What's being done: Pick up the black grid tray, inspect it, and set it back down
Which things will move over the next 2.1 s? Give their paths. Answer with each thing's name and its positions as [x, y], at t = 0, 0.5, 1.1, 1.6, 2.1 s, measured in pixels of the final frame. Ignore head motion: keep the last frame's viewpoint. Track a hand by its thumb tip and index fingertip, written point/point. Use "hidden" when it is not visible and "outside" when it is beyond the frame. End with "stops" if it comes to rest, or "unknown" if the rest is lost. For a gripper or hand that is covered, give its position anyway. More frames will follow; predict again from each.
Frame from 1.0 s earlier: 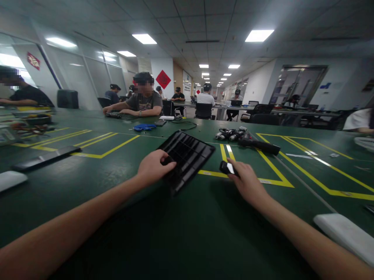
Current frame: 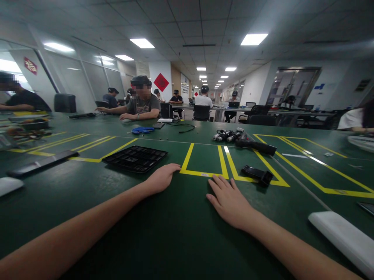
black plastic stand bracket: [257, 175] [257, 175] [252, 171] stops
left hand: [173, 172]/[180, 169] [197, 211]/[201, 191] [169, 173]/[170, 177] [138, 148]/[136, 149] [140, 159]/[129, 165]
right hand: [207, 195]/[208, 181] [213, 187]/[211, 177] [246, 173]/[248, 168] [246, 173]/[248, 167] [245, 173]/[245, 167]

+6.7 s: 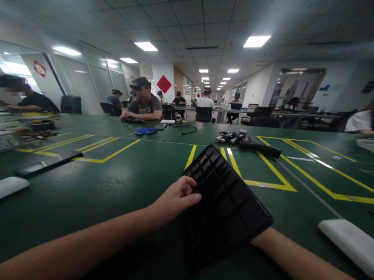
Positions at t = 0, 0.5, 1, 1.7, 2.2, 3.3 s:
black grid tray: [223, 206] [212, 198] [138, 160] stops
left hand: [198, 197]/[195, 190] [197, 192]/[193, 182] [141, 160]/[129, 166] [183, 179]/[188, 174] [199, 213]/[206, 199] unknown

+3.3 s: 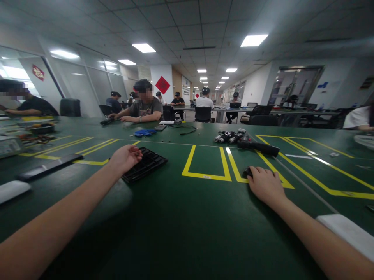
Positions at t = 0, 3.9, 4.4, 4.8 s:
black grid tray: [140, 163] [221, 203] stops

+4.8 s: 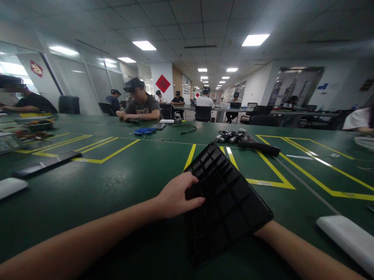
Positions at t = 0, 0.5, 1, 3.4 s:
black grid tray: [223, 203] [118, 154] [113, 158] [116, 160]
black plastic stand bracket: hidden [259, 173] [266, 177] [255, 173]
left hand: [202, 199]/[197, 188] [126, 155]/[114, 162] [154, 160]/[162, 154] [119, 161]/[106, 162]

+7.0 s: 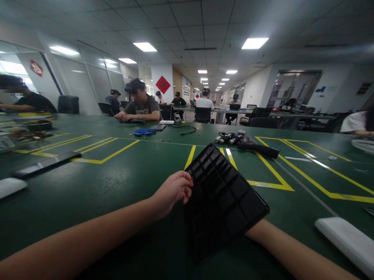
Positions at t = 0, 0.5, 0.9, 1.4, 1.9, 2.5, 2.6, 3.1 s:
black grid tray: hidden [214, 193] [169, 174] [133, 160] stops

